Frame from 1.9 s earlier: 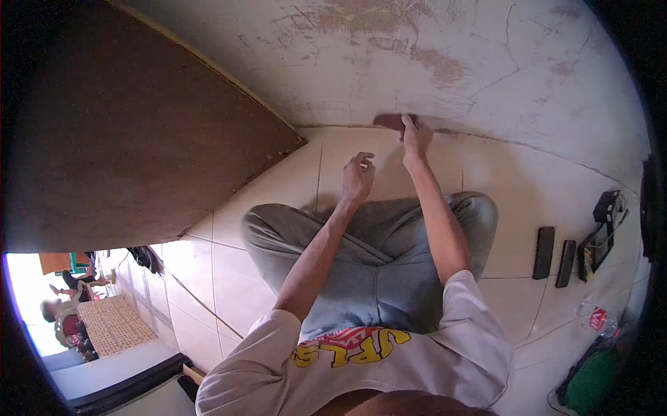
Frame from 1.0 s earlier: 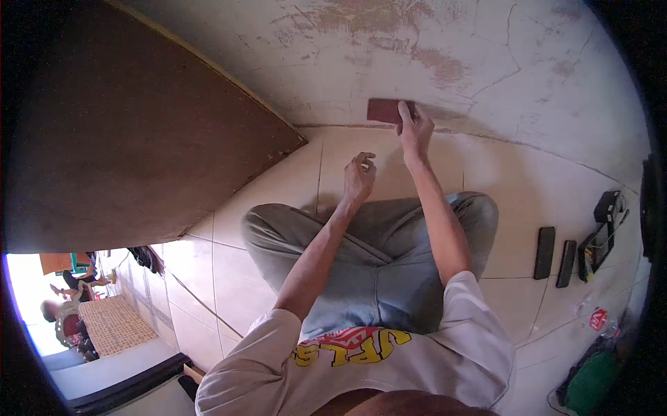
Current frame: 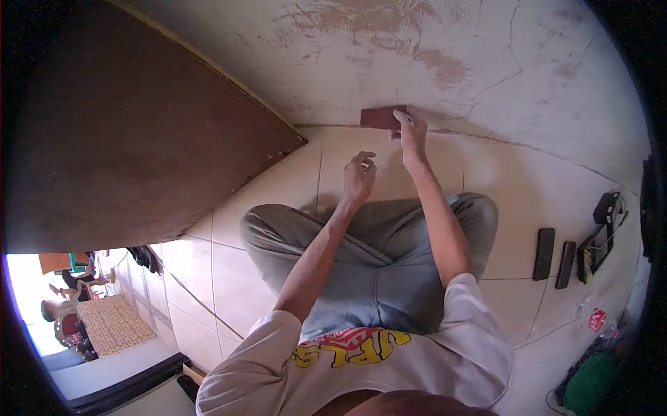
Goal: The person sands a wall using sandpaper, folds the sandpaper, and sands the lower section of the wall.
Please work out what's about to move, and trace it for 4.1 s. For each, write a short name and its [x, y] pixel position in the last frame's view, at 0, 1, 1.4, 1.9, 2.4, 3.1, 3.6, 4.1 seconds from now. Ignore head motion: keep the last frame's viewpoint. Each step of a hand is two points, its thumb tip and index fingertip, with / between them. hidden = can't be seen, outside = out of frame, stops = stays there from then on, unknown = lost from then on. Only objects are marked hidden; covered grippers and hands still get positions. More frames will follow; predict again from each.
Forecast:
reddish-brown sandpaper: [382, 118] [387, 142] [386, 112] [383, 122] [382, 131] [387, 112] [387, 117] [388, 122]
right hand: [399, 107]/[395, 109] [396, 129]/[396, 131] [398, 109]/[397, 110] [395, 114]/[394, 119] [394, 121]/[395, 128] [402, 106]/[399, 113] [401, 108]/[399, 114] [401, 116]/[400, 130]

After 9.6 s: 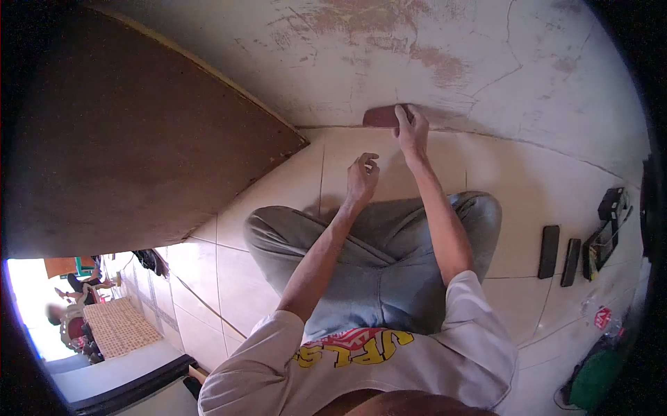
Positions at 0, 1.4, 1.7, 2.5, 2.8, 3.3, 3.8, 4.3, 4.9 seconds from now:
reddish-brown sandpaper: [386, 116] [389, 127] [390, 124] [384, 116] [386, 117] [389, 128] [381, 116] [388, 131] [382, 123]

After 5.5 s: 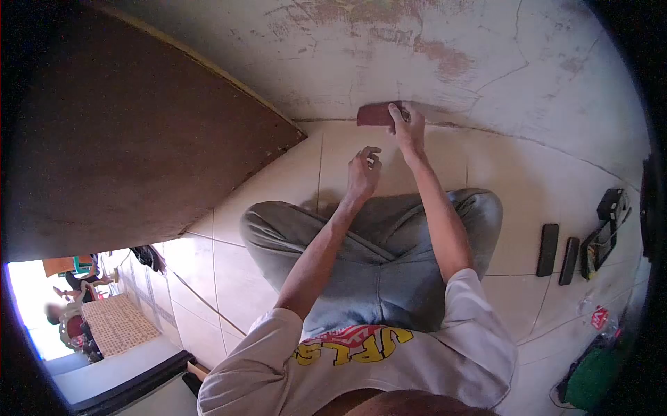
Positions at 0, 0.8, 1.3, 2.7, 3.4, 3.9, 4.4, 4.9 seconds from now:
right hand: [392, 105]/[392, 108] [392, 104]/[390, 108] [398, 108]/[395, 113] [401, 101]/[400, 111] [399, 97]/[397, 104] [408, 106]/[404, 113] [403, 100]/[402, 106] [402, 102]/[403, 113]

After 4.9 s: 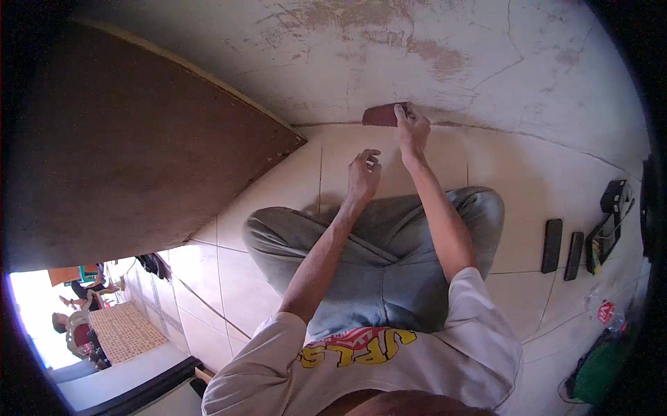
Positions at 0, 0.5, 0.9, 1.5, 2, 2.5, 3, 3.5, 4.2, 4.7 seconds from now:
reddish-brown sandpaper: [385, 114] [384, 123] [389, 124] [382, 110] [382, 113] [377, 135] [385, 124] [377, 117] [384, 124] [378, 115]
right hand: [399, 103]/[401, 115] [397, 112]/[395, 119] [401, 114]/[401, 119] [394, 101]/[398, 106] [395, 109]/[399, 113] [387, 124]/[392, 127] [396, 113]/[395, 122] [389, 110]/[391, 117] [395, 110]/[394, 119] [389, 107]/[389, 113]

